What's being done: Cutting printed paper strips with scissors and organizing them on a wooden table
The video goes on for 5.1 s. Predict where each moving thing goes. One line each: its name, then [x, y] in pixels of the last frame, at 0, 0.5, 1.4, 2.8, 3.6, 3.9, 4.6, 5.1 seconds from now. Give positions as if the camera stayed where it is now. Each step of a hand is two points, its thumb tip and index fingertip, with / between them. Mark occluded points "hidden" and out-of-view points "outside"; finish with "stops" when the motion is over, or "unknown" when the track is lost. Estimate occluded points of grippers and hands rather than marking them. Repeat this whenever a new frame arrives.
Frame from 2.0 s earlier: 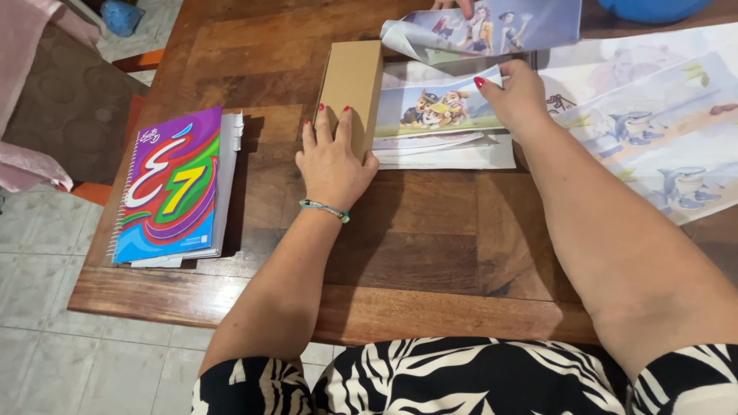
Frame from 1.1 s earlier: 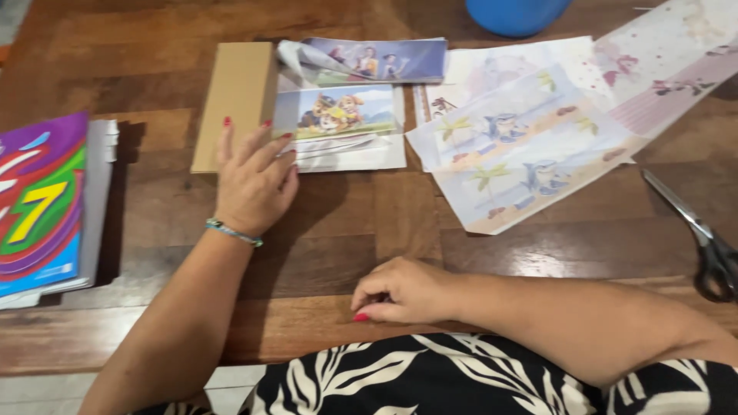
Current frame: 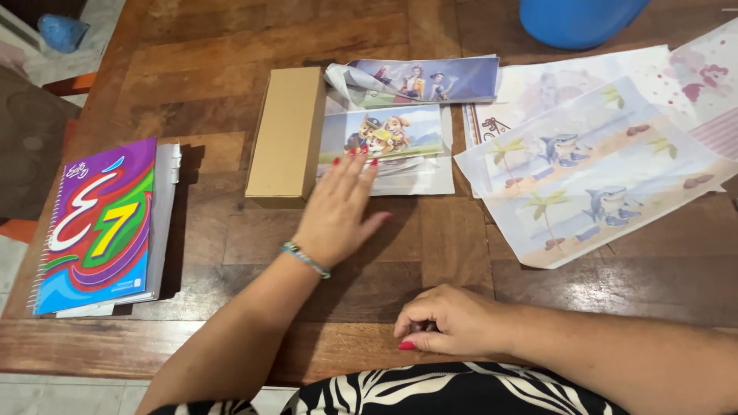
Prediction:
purple printed strip with three girl characters: [417, 81] [412, 81] [519, 165] [492, 170] [482, 170] [479, 172] [480, 171] [485, 169]
Peppa Pig printed strip with rainbow: hidden hidden hidden [458, 200] [446, 198] [442, 201] hidden hidden
left hand: [387, 213]/[374, 165] [396, 211]/[380, 167] [436, 203]/[400, 136] [382, 162]/[384, 163] [374, 164]/[377, 151] [372, 153]/[364, 144] [364, 164]/[383, 157] [384, 174]/[391, 153]
right hand: [403, 344]/[399, 340] [486, 75]/[501, 60] [608, 120]/[604, 108] [602, 114]/[631, 102] [575, 129]/[590, 111] [576, 128]/[601, 102] [576, 129]/[596, 106] [580, 122]/[602, 105]

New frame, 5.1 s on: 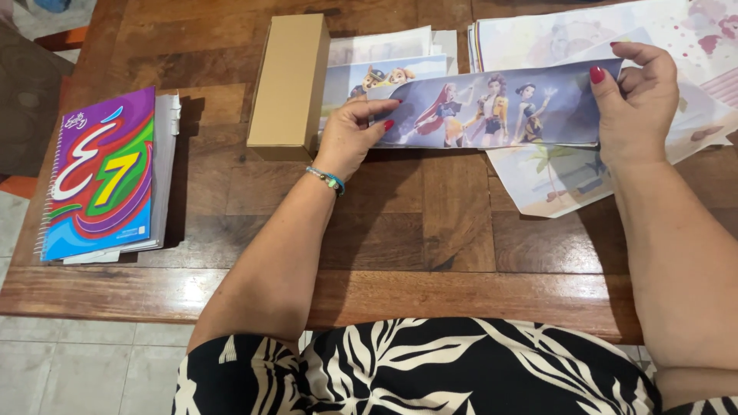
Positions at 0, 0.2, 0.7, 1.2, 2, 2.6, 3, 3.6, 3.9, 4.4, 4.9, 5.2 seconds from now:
purple printed strip with three girl characters: [494, 110] [494, 109] [497, 106] [498, 102] [503, 102] [503, 101] [500, 101] [491, 115] [495, 109] [504, 106] stops
Peppa Pig printed strip with rainbow: hidden hidden hidden hidden hidden hidden hidden [479, 151] [483, 153] [478, 159] [484, 163] [491, 168]
left hand: [388, 125]/[396, 101] [390, 126]/[396, 91] [389, 122]/[390, 90] [399, 134]/[392, 79] [400, 130]/[389, 75] [399, 129]/[390, 76] [398, 128]/[388, 75] [392, 114]/[372, 67] [387, 107]/[375, 73] [385, 110]/[382, 100] [389, 126]/[378, 93] [423, 133]/[478, 95]
right hand: [595, 68]/[620, 48] [599, 67]/[625, 47] [602, 65]/[624, 50] [604, 60]/[622, 51] [607, 62]/[623, 54] [607, 62]/[624, 54] [605, 63]/[618, 54] [573, 87]/[584, 86] [583, 82]/[590, 81] [597, 76]/[600, 75] [597, 78]/[598, 75] [590, 83]/[591, 79]

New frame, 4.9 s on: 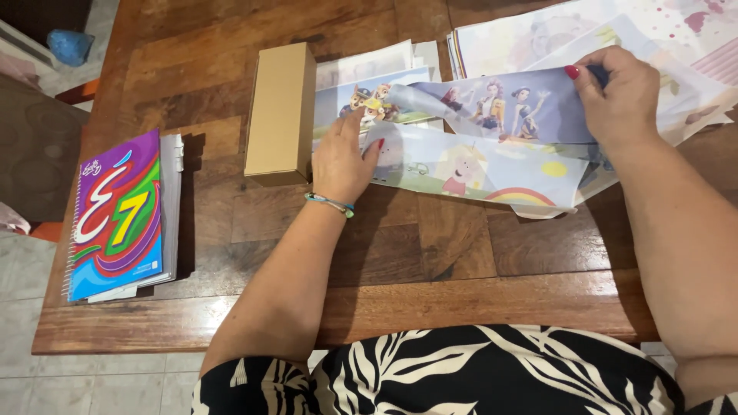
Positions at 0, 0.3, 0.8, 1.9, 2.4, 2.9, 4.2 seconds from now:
purple printed strip with three girl characters: [490, 107] [491, 111] [484, 115] stops
left hand: [376, 142]/[362, 112] [408, 146]/[456, 104] [443, 157]/[441, 129] [428, 151]/[420, 127] [388, 125]/[391, 121] [379, 128]/[392, 104] [379, 129]/[387, 103]
right hand: [577, 71]/[578, 69] [570, 77]/[570, 73] [562, 89]/[568, 86] [526, 193]/[518, 152] stops

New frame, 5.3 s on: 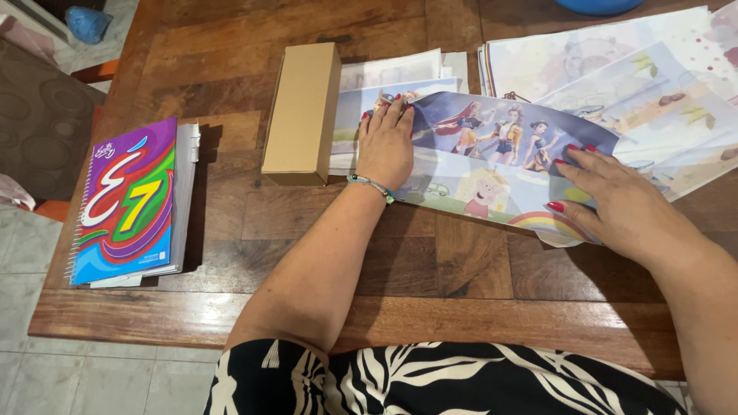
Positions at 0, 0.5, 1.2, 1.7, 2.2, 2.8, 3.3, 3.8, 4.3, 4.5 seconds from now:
left hand: [402, 136]/[411, 110] [403, 136]/[413, 112] [410, 137]/[418, 117] [412, 141]/[414, 121] [408, 144]/[412, 121] [416, 144]/[420, 113] stops
right hand: [560, 210]/[559, 164] [561, 209]/[559, 165] [562, 206]/[560, 163] [563, 203]/[559, 160] [565, 201]/[561, 159] [570, 202]/[562, 159] [573, 203]/[568, 157] [590, 187]/[584, 166] [594, 188]/[588, 180] [596, 188]/[590, 175]

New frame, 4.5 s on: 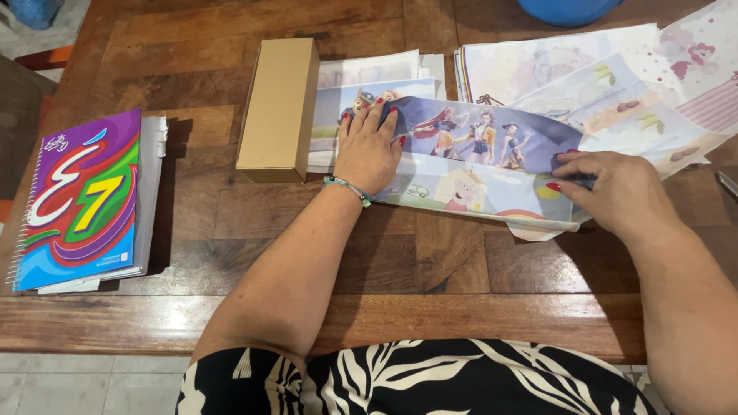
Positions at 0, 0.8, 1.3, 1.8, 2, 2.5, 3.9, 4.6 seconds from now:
right hand: [560, 188]/[554, 175] [558, 190]/[554, 180] [558, 189]/[556, 181] [557, 188]/[558, 173] [558, 188]/[557, 176] [559, 188]/[557, 180] [554, 173]/[555, 141] [553, 171]/[553, 142]

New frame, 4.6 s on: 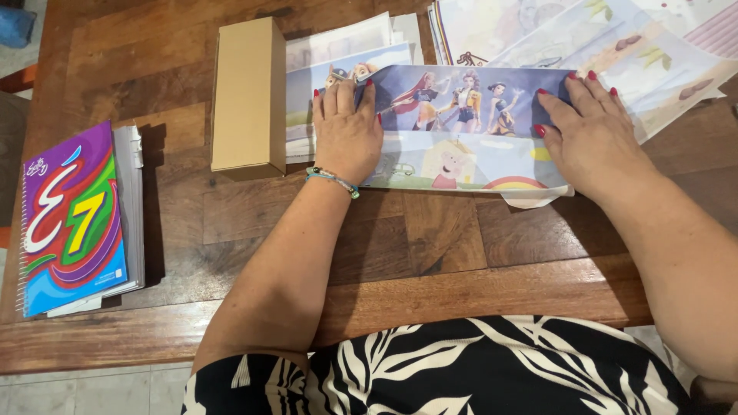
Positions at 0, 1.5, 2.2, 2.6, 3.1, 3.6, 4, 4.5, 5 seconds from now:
right hand: [546, 128]/[543, 96] [545, 132]/[543, 97] [547, 130]/[543, 96] [548, 131]/[544, 97] [540, 150]/[542, 122] [523, 221]/[509, 146] [525, 220]/[513, 141] stops

